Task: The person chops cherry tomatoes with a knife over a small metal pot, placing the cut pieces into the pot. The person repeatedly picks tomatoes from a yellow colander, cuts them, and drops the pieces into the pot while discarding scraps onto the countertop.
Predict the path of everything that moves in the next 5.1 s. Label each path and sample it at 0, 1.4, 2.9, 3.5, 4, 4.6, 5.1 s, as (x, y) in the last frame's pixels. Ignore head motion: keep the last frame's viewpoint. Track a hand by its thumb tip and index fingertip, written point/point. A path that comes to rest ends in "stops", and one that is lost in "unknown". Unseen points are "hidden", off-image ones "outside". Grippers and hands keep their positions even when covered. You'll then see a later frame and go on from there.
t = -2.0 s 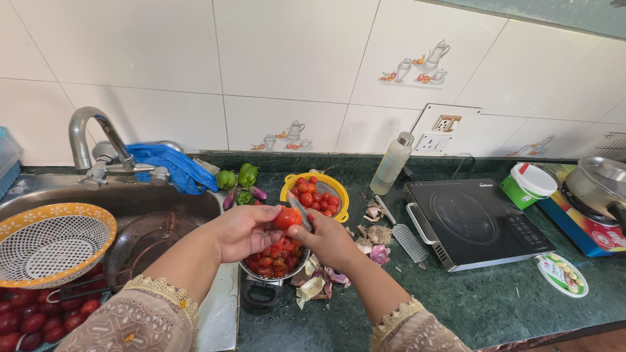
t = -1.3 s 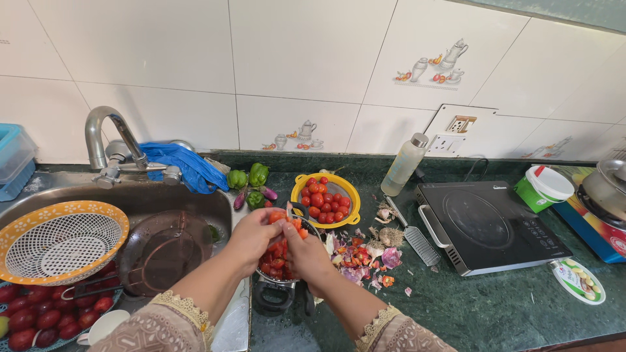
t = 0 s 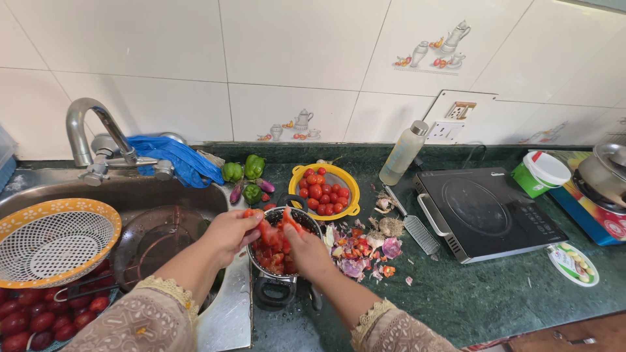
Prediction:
black-handled kitchen knife: (291, 221) (284, 227) (315, 181) (297, 186) (296, 212) (292, 210) hidden
small red tomato: (268, 226) (282, 226) hidden hidden hidden hidden hidden
small red tomato: hidden hidden hidden (284, 209) (271, 202) (274, 199) (286, 193)
left hand: (262, 214)/(257, 211) (275, 229)/(276, 226) (274, 202)/(276, 201) (274, 181)/(291, 204) (274, 183)/(290, 197) (279, 178)/(294, 195) (277, 173)/(293, 194)
right hand: (281, 227)/(285, 246) (275, 232)/(288, 248) (307, 198)/(324, 190) (296, 197)/(302, 199) (294, 221)/(308, 232) (276, 213)/(296, 234) (290, 204)/(298, 248)

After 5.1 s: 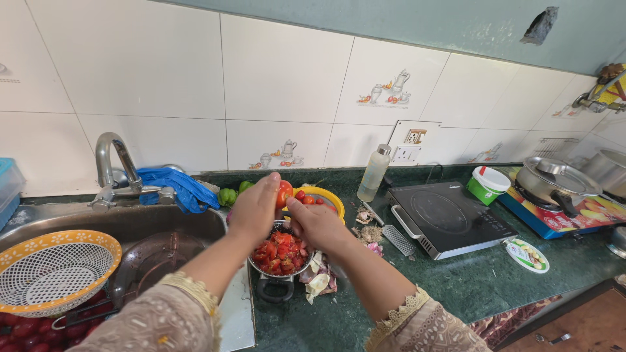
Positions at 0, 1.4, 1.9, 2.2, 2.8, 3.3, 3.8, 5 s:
black-handled kitchen knife: hidden (300, 244) (317, 211) (350, 233) (295, 200) (280, 219) (284, 226) (280, 231)
small red tomato: (283, 193) (278, 203) (272, 217) (280, 218) (285, 214) (278, 223) (269, 228) (285, 239)
left hand: (276, 174)/(288, 196) (268, 191)/(277, 204) (263, 205)/(269, 221) (277, 209)/(274, 213) (281, 204)/(285, 209) (276, 212)/(279, 212) (268, 220)/(271, 218) (277, 236)/(280, 233)
right hand: (287, 197)/(296, 235) (282, 204)/(289, 234) (309, 217)/(307, 232) (342, 245)/(345, 247) (282, 213)/(297, 226) (279, 223)/(288, 248) (275, 229)/(286, 255) (278, 235)/(282, 257)

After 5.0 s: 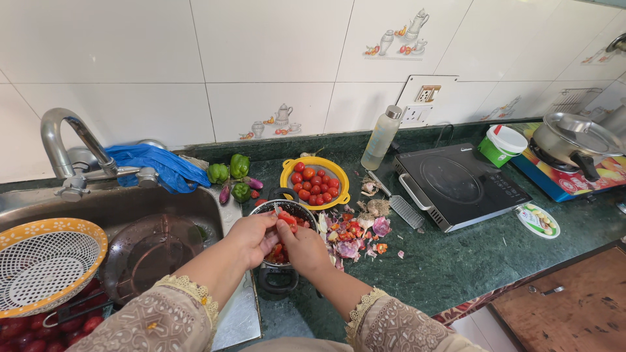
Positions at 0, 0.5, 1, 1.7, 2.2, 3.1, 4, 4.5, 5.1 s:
black-handled kitchen knife: (280, 214) (285, 202) (276, 204) (280, 208) (273, 208) (287, 215) (287, 222) (284, 220) (297, 195)
small red tomato: (285, 219) (278, 215) (284, 214) (277, 219) (281, 219) (277, 231) hidden hidden hidden
left hand: (276, 215)/(279, 211) (267, 205)/(269, 203) (273, 207)/(274, 210) (262, 210)/(264, 211) (272, 214)/(275, 211) (264, 239)/(264, 217) (282, 252)/(276, 219) (282, 249)/(273, 221) (283, 242)/(277, 214)
right hand: (277, 221)/(283, 240) (262, 224)/(283, 219) (272, 217)/(283, 233) (261, 225)/(284, 231) (264, 221)/(281, 237) (297, 241)/(300, 226) (288, 238)/(292, 224) (291, 235)/(291, 222) (303, 215)/(300, 206)

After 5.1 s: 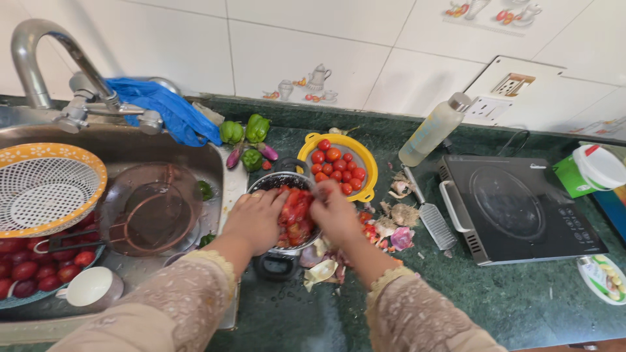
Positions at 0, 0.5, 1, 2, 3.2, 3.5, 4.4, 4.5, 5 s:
black-handled kitchen knife: (310, 179) (319, 163) (348, 153) (316, 166) (295, 198) (300, 249) (296, 255) (305, 255) (312, 197)
small red tomato: hidden hidden (332, 173) (269, 163) (287, 180) (291, 170) (296, 166) (299, 169) (290, 181)
left hand: (283, 226)/(285, 193) (273, 220)/(281, 196) (288, 203)/(294, 181) (269, 140)/(282, 159) (295, 167)/(302, 185) (283, 150)/(290, 168) (273, 151)/(290, 163) (284, 162)/(294, 159) (285, 171)/(295, 174)
right hand: (311, 205)/(311, 192) (315, 182)/(328, 175) (326, 166)/(336, 162) (318, 182)/(300, 190) (280, 193)/(302, 232) (286, 196)/(289, 224) (295, 174)/(280, 216) (305, 172)/(294, 213) (308, 203)/(318, 221)

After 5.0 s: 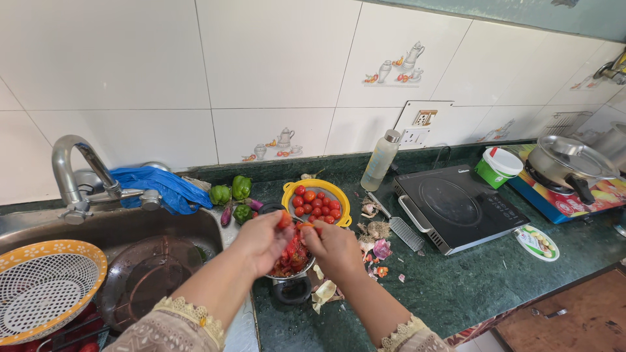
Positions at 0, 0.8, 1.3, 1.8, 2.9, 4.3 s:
black-handled kitchen knife: (305, 225) (314, 215) (284, 223) (287, 234) (288, 229) (281, 229)
small red tomato: (284, 219) (282, 222) (281, 231) (276, 235) stops
left hand: (279, 211)/(287, 213) (278, 215)/(279, 215) (276, 225)/(279, 223) (270, 228)/(270, 228) (264, 228)/(265, 228) (264, 228)/(267, 223)
right hand: (304, 229)/(314, 243) (320, 222)/(309, 233) (274, 229)/(281, 248) (270, 239)/(285, 258) (281, 245)/(296, 253) (290, 239)/(297, 238)

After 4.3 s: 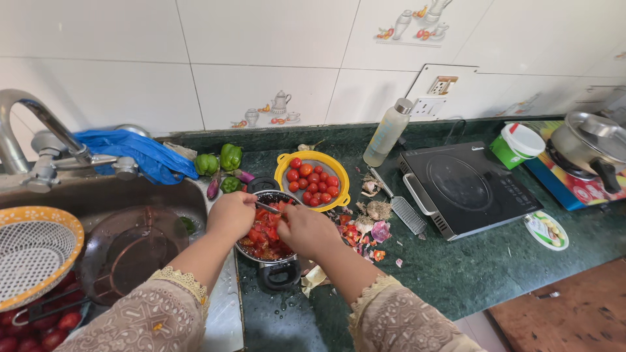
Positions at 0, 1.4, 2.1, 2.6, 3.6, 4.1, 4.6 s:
black-handled kitchen knife: (270, 208) (323, 171) (289, 169) (287, 192) (287, 183) (287, 176) (301, 217)
small red tomato: hidden (325, 187) (273, 196) (265, 185) (272, 171) (270, 170) (277, 154)
left hand: (253, 205)/(257, 199) (271, 218)/(267, 214) (272, 179)/(275, 190) (261, 170)/(275, 179) (264, 159)/(283, 167) (273, 145)/(282, 166) (258, 146)/(271, 146)
right hand: (280, 220)/(288, 218) (323, 189)/(325, 172) (294, 180)/(295, 182) (280, 196)/(305, 211) (271, 181)/(289, 205) (272, 177)/(286, 199) (276, 160)/(282, 196)

